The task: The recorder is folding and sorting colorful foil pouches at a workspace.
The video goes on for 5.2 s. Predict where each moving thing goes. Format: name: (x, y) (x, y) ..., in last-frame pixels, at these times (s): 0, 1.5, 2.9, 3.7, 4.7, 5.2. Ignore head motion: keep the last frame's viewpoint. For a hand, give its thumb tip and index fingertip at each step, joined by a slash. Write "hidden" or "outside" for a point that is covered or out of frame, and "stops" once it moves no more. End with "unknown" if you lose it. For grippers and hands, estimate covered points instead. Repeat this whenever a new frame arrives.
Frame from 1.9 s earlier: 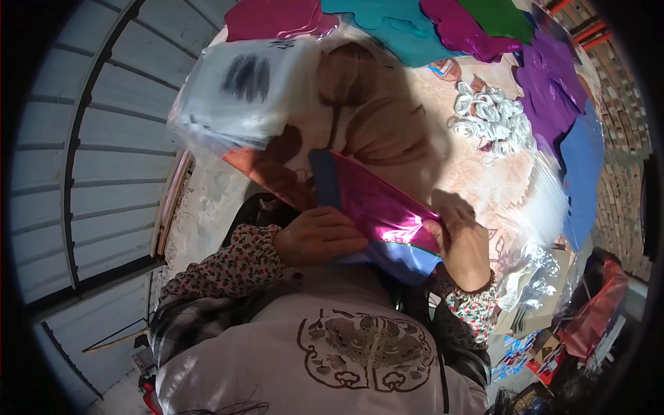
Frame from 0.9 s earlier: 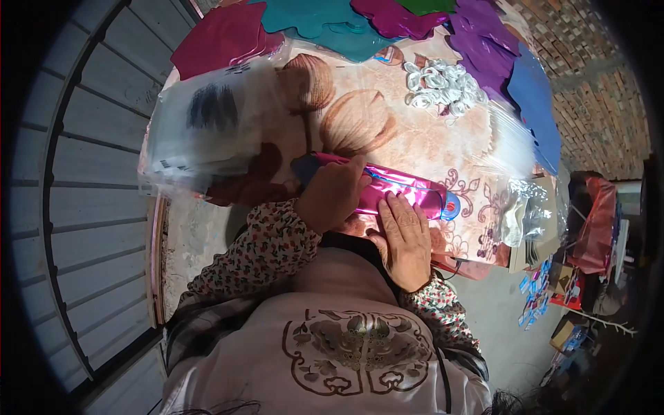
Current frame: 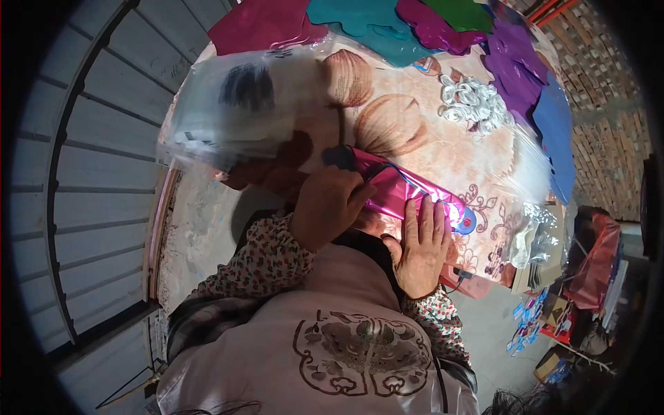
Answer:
stack of pink and blue foil sheets: (399, 193) (406, 197) (391, 226) (394, 220) (395, 236) (405, 228)
left hand: (371, 187)/(357, 190) (387, 178)/(381, 159) (375, 263)/(394, 241) (375, 254)/(393, 243) (387, 241)/(402, 221) (388, 235)/(398, 225)

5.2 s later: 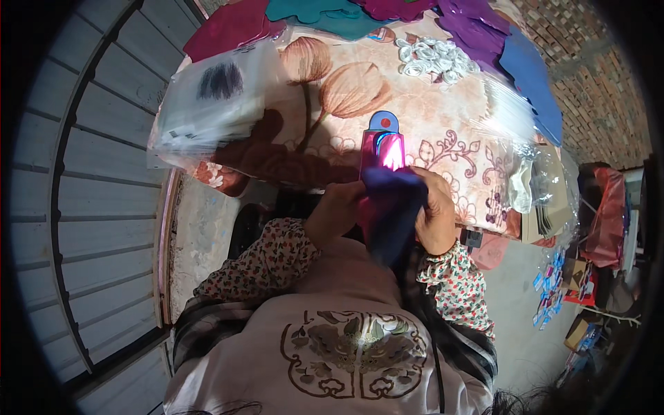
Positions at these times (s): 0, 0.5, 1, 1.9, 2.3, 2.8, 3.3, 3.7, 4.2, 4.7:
stack of pink and blue foil sheets: (389, 187) (390, 146) (410, 154) (371, 97) (370, 53) (399, 31) (407, 47) (411, 47) (420, 48) (416, 54)
left hand: (373, 198)/(382, 187) (377, 183)/(382, 191) (385, 177)/(384, 193) (396, 123)/(397, 118) (389, 78)/(397, 73) (415, 54)/(419, 49) (411, 70)/(414, 73) (413, 85)/(412, 76) (411, 82)/(416, 92) (383, 52)/(400, 61)
right hand: (406, 192)/(410, 183) (410, 187)/(418, 181) (399, 211)/(397, 186) (403, 137)/(386, 133) (421, 93)/(420, 84) (423, 65)/(416, 67) (419, 65)/(410, 70) (430, 62)/(418, 67) (436, 63)/(423, 62) (430, 70)/(419, 64)

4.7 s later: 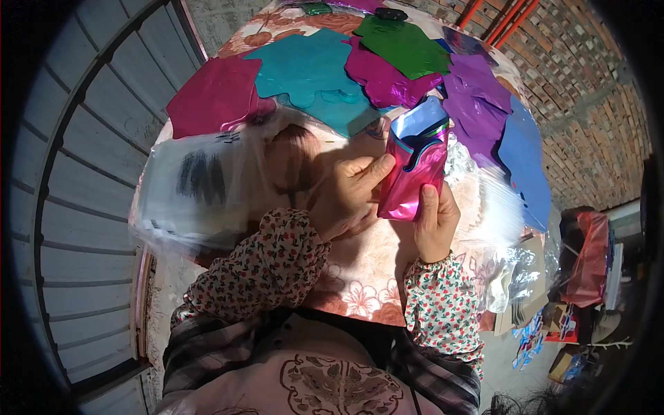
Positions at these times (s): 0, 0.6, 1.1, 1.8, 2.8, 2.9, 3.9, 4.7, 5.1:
stack of pink and blue foil sheets: (415, 164) (402, 169) (415, 166) (416, 165) (424, 167) (425, 167) (412, 182) stops
left hand: (380, 160)/(397, 168) (391, 158)/(393, 146) (405, 185)/(408, 166) (393, 173)/(393, 160) (399, 189)/(406, 174) (400, 192)/(404, 176) (397, 184)/(405, 171) (383, 145)/(402, 154) (391, 170)/(400, 174)
right hand: (427, 188)/(416, 176) (409, 204)/(403, 195) (424, 195)/(414, 181) (423, 194)/(414, 181) (428, 196)/(419, 183) (428, 195)/(420, 180) (423, 190)/(418, 175) stops

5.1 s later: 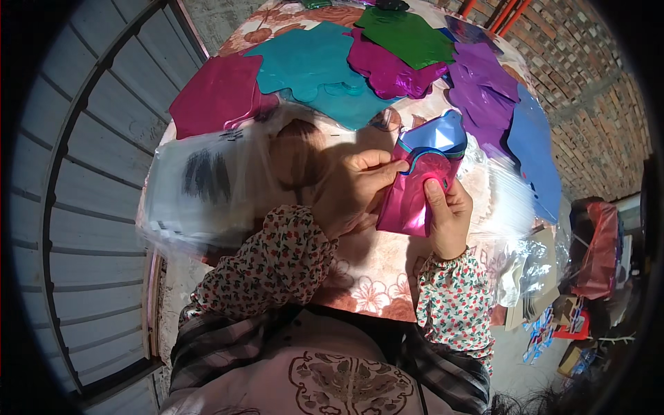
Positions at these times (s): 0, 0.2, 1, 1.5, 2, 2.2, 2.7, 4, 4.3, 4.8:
stack of pink and blue foil sheets: (420, 176) (421, 177) (429, 173) (430, 173) (421, 173) (420, 174) (409, 181) (405, 203) (402, 202) (402, 196)
left hand: (398, 163)/(407, 166) (401, 175)/(409, 168) (397, 174)/(400, 167) (401, 175)/(402, 165) (402, 173)/(401, 161) (401, 165)/(404, 155) (397, 175)/(402, 174) (383, 178)/(399, 182) (377, 177)/(385, 179) (399, 177)/(405, 174)
right hand: (432, 181)/(422, 171) (432, 181)/(424, 170) (437, 179)/(431, 168) (436, 181)/(432, 168) (431, 181)/(423, 170) (433, 179)/(423, 168) (421, 186)/(413, 179) (431, 185)/(430, 194) (429, 187)/(429, 203) (435, 191)/(428, 200)

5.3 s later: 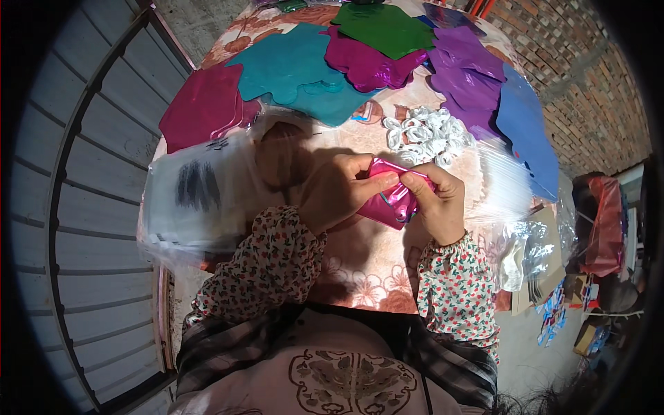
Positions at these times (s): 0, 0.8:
stack of pink and blue foil sheets: (393, 192) (382, 155)
left hand: (391, 180)/(388, 180) (368, 150)/(371, 141)
right hand: (403, 180)/(401, 179) (412, 163)/(405, 161)

